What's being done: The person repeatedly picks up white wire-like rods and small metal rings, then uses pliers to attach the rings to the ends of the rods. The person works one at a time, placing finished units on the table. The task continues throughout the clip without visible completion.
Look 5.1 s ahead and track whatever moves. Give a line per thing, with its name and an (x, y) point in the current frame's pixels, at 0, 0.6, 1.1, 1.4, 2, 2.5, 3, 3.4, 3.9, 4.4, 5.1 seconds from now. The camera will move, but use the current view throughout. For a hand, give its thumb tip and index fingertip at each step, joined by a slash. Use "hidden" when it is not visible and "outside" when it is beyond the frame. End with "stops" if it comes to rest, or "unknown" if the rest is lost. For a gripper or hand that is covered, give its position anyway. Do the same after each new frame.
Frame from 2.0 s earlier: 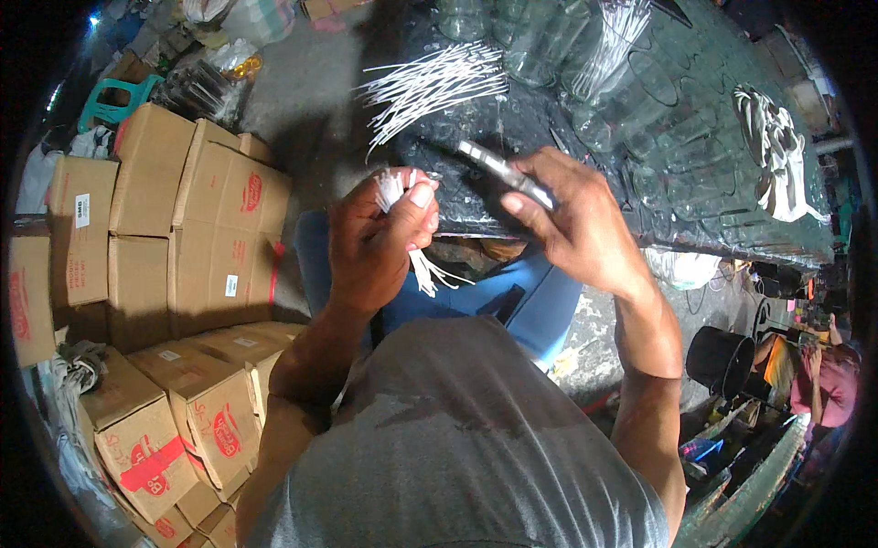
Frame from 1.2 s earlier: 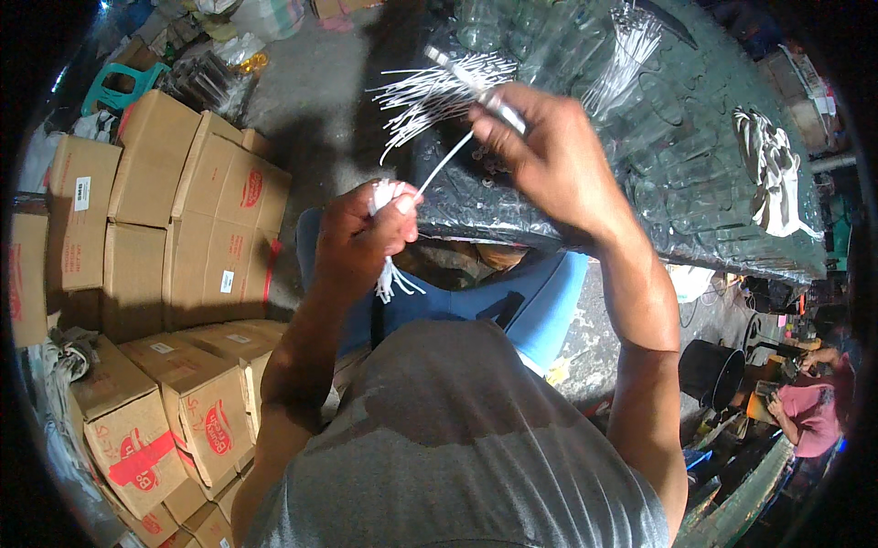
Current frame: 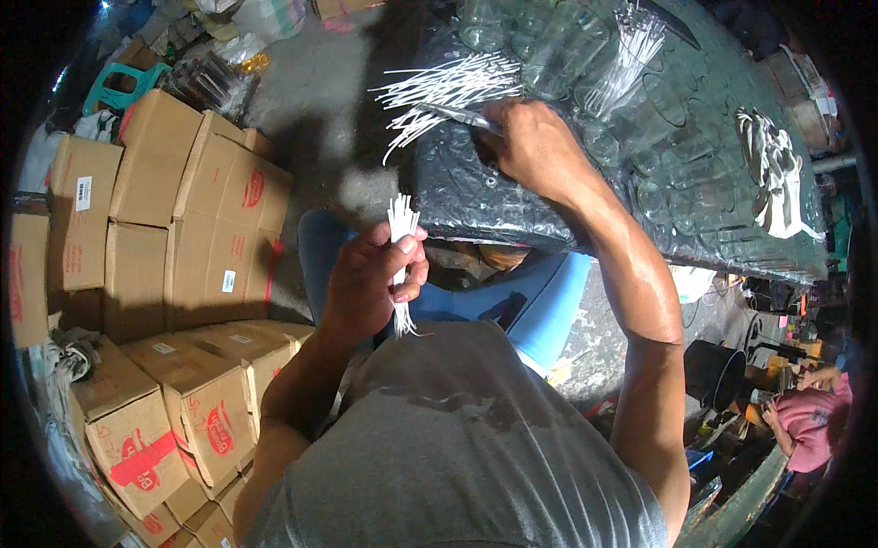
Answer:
metal needle-nose pliers: (466, 118) (466, 194) (522, 169) (533, 172) (528, 178) (518, 187) (493, 224) (490, 215) (495, 216) (555, 137) (467, 194)
bundle of white wicks: (402, 253) (428, 236) (423, 229) (427, 227) (428, 227) (416, 225) (407, 222) (408, 224) (420, 223) (377, 197) (375, 168)
single white wick: hidden hidden (464, 213) (467, 212) (468, 209) (457, 206) (446, 208) (447, 208) (454, 207) (469, 146) hidden
small metal ring: hidden hidden (480, 200) (475, 202) (474, 200) (462, 197) (449, 192) (451, 197) (459, 199) (529, 114) hidden
left hand: (410, 242)/(422, 235) (441, 236)/(453, 233) (452, 223)/(457, 222) (462, 214)/(468, 220) (462, 213)/(469, 227) (452, 208)/(460, 220) (440, 201)/(445, 198) (445, 207)/(452, 208) (455, 209)/(464, 218) (400, 187)/(400, 185) (362, 106)/(386, 118)
right hand: (493, 139)/(496, 123) (466, 221)/(469, 208) (486, 200)/(480, 190) (485, 200)/(482, 189) (482, 201)/(476, 196) (486, 211)/(481, 195) (504, 256)/(540, 255) (501, 243)/(533, 240) (492, 253)/(527, 228) (555, 164)/(572, 163) (444, 237)/(459, 214)

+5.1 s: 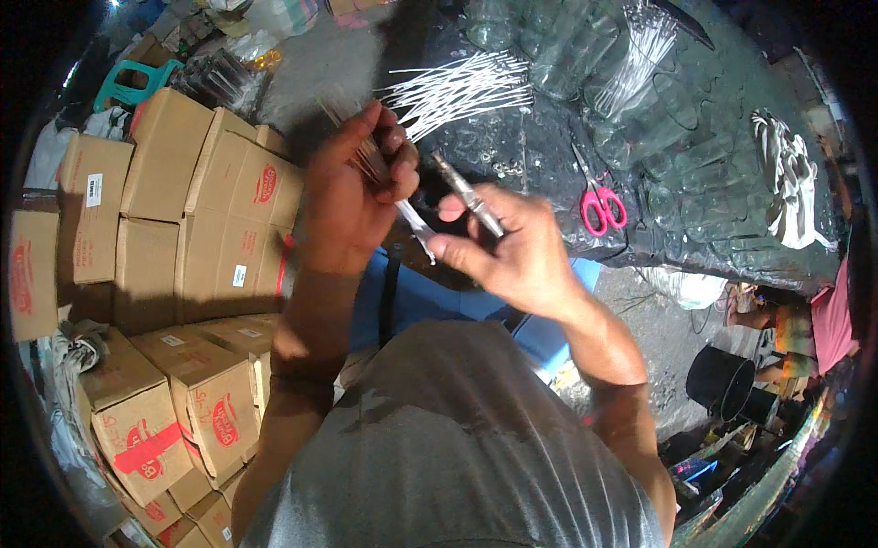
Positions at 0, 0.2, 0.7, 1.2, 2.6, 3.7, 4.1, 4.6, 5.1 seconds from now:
metal needle-nose pliers: (469, 196) (463, 210) (523, 222) (538, 174) (538, 179) (520, 183) (499, 228) (498, 224) (516, 224)
bundle of white wicks: (376, 170) (371, 177) (360, 188) (332, 193) (426, 220) (408, 220) (405, 225) (406, 226) (430, 245)
single white wick: hidden (421, 225) (446, 202) hidden (439, 273) (433, 269) (432, 268) (444, 223) (464, 227)
small metal ring: hidden hidden hidden hidden (482, 207) (461, 204) (459, 203) (453, 207) (479, 206)
left hand: (362, 108)/(387, 119) (344, 111)/(364, 124) (393, 162)/(403, 157) (384, 190)/(384, 178) (472, 220)/(482, 226) (451, 216)/(455, 212) (446, 219)/(454, 190) (449, 219)/(455, 202) (454, 234)/(459, 217)
right hand: (445, 239)/(461, 217) (451, 246)/(462, 234) (481, 266)/(489, 258) (533, 204)/(540, 196) (493, 208)/(485, 200) (496, 213)/(514, 192) (509, 261)/(548, 261) (503, 253)/(535, 236) (513, 247)/(538, 229)

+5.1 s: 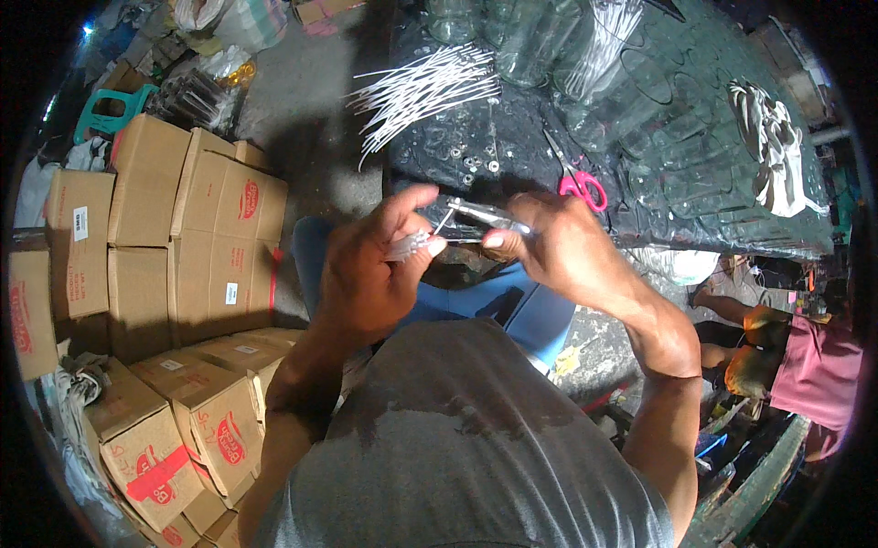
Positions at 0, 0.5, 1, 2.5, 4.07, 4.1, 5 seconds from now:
metal needle-nose pliers: (494, 218) (476, 142) (504, 132) (513, 186) (473, 243) (473, 243) (514, 182)
bundle of white wicks: (406, 248) (401, 38) (413, 191) (401, 240) (380, 249) (381, 249) (355, 223)
single white wick: hidden hidden (441, 177) (446, 245) (408, 302) (407, 302) (405, 183)
small metal ring: hidden hidden hidden (458, 227) (428, 228) (428, 228) (431, 146)
left hand: (430, 234)/(433, 217) (410, 58)/(395, 44) (433, 192)/(437, 192) (444, 241)/(450, 244) (418, 244)/(428, 221) (420, 244)/(429, 224) (390, 211)/(382, 208)
right hand: (493, 242)/(518, 221) (507, 170)/(511, 157) (475, 174)/(474, 170) (465, 226)/(459, 215) (482, 275)/(526, 271) (480, 276)/(523, 271) (534, 203)/(539, 196)

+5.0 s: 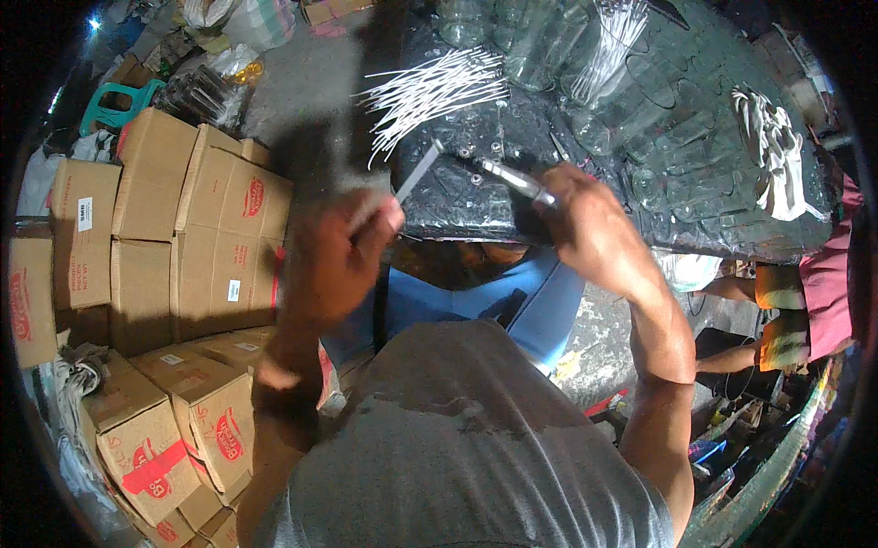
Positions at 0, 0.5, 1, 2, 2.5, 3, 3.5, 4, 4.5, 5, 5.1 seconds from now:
metal needle-nose pliers: (519, 182) (475, 125) (498, 156) (495, 193) (521, 180) (518, 189) (505, 206) (481, 227) (485, 228) (523, 136) (491, 138)
bundle of white wicks: (362, 219) (380, 100) (434, 208) (421, 230) (419, 231) (412, 228) (383, 228) (395, 227) (411, 234) (405, 84) (392, 62)
single white wick: hidden hidden (455, 191) (456, 220) (456, 234) (422, 289) (409, 276) (420, 278) (434, 227) hidden hidden
small metal ring: hidden hidden hidden hidden (463, 220) (457, 219) (430, 209) (438, 214) (443, 216) hidden hidden
left hand: (397, 208)/(389, 205) (395, 109)/(394, 114) (448, 208)/(461, 223) (455, 233)/(452, 230) (451, 235)/(462, 241) (446, 234)/(457, 240) (422, 222)/(429, 200) (432, 227)/(441, 208) (440, 234)/(446, 217) (411, 87)/(398, 80) (407, 75)/(393, 67)
right hand: (538, 203)/(543, 195) (508, 151)/(502, 128) (471, 194)/(471, 188) (475, 227)/(474, 220) (473, 218)/(467, 210) (469, 222)/(463, 214) (498, 231)/(522, 218) (491, 260)/(530, 252) (481, 258)/(512, 238) (538, 168)/(540, 154) (517, 167)/(520, 152)

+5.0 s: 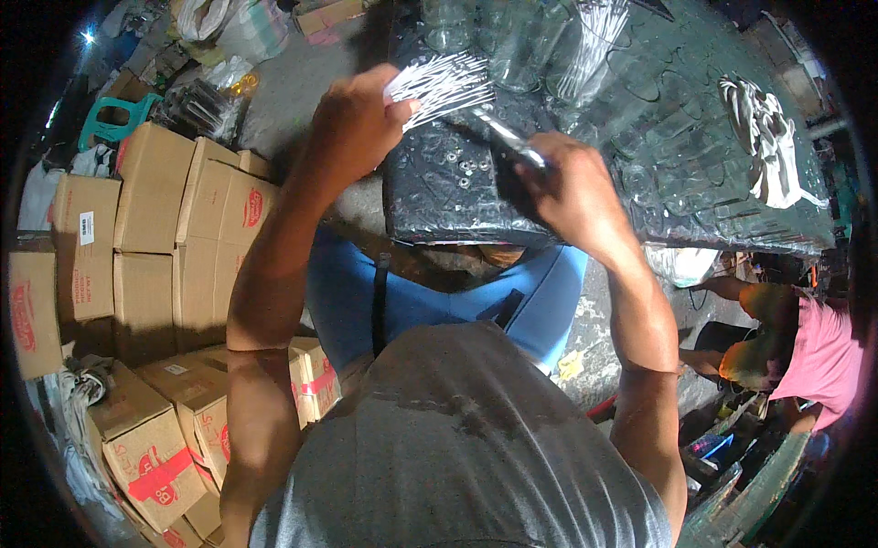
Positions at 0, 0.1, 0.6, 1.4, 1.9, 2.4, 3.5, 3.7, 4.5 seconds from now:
metal needle-nose pliers: (512, 140) (481, 143) (496, 148) (496, 202) (524, 184) (519, 187) (480, 237) (475, 235) (491, 227)
bundle of white wicks: (397, 93) (384, 72) (410, 213) (352, 242) (419, 229) (419, 227) (385, 227) (389, 232) (412, 245)
single white wick: hidden hidden hidden (434, 262) (461, 234) (457, 231) (412, 273) (407, 275) (446, 230)
small metal ring: hidden hidden hidden hidden (467, 225) (462, 221) (430, 211) (434, 219) (453, 214)
left hand: (402, 96)/(389, 89) (398, 85)/(384, 77) (425, 213)/(432, 212) (375, 248)/(373, 233) (453, 238)/(458, 239) (450, 237)/(459, 242) (419, 225)/(428, 203) (424, 230)/(433, 216) (442, 236)/(443, 219)
right hand: (527, 171)/(530, 157) (508, 170)/(510, 156) (483, 184)/(487, 174) (492, 220)/(500, 212) (476, 220)/(471, 207) (474, 221)/(464, 213) (488, 268)/(524, 273) (481, 268)/(521, 267) (483, 250)/(516, 234)

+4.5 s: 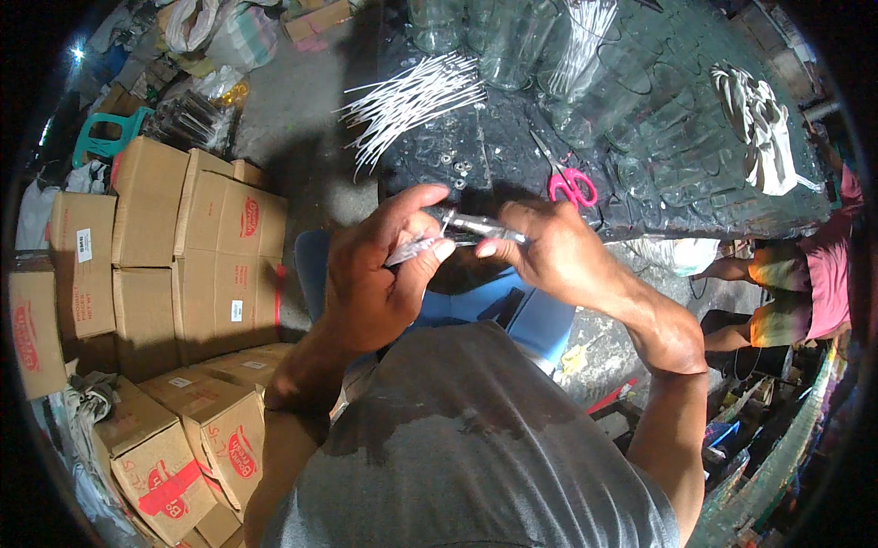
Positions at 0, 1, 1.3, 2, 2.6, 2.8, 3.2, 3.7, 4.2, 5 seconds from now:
metal needle-nose pliers: (487, 227) (462, 132) (477, 159) (475, 197) (511, 176) (510, 175) (513, 181) (515, 188) (490, 215) (477, 236)
bundle of white wicks: (409, 251) (378, 192) (413, 210) (377, 236) (415, 230) (415, 229) (411, 224) (412, 224) (389, 224) (398, 227)
single white wick: hidden hidden (440, 200) (421, 259) (424, 290) (421, 289) (418, 287) (416, 288) (406, 281) (403, 287)
small metal ring: hidden hidden hidden hidden (457, 222) (460, 224) (456, 220) (456, 220) (430, 206) (431, 219)
left hand: (438, 240)/(438, 222) (394, 191)/(395, 192) (429, 213)/(432, 216) (395, 237)/(397, 236) (448, 238)/(458, 243) (447, 238)/(456, 242) (445, 235)/(456, 236) (441, 236)/(453, 240) (421, 227)/(427, 206) (426, 227)/(430, 215)
right hand: (481, 252)/(513, 233) (484, 163)/(485, 149) (457, 199)/(462, 190) (470, 221)/(479, 214) (465, 221)/(461, 211) (468, 218)/(461, 209) (468, 218)/(460, 211) (467, 221)/(457, 213) (496, 239)/(518, 232) (484, 261)/(517, 255)

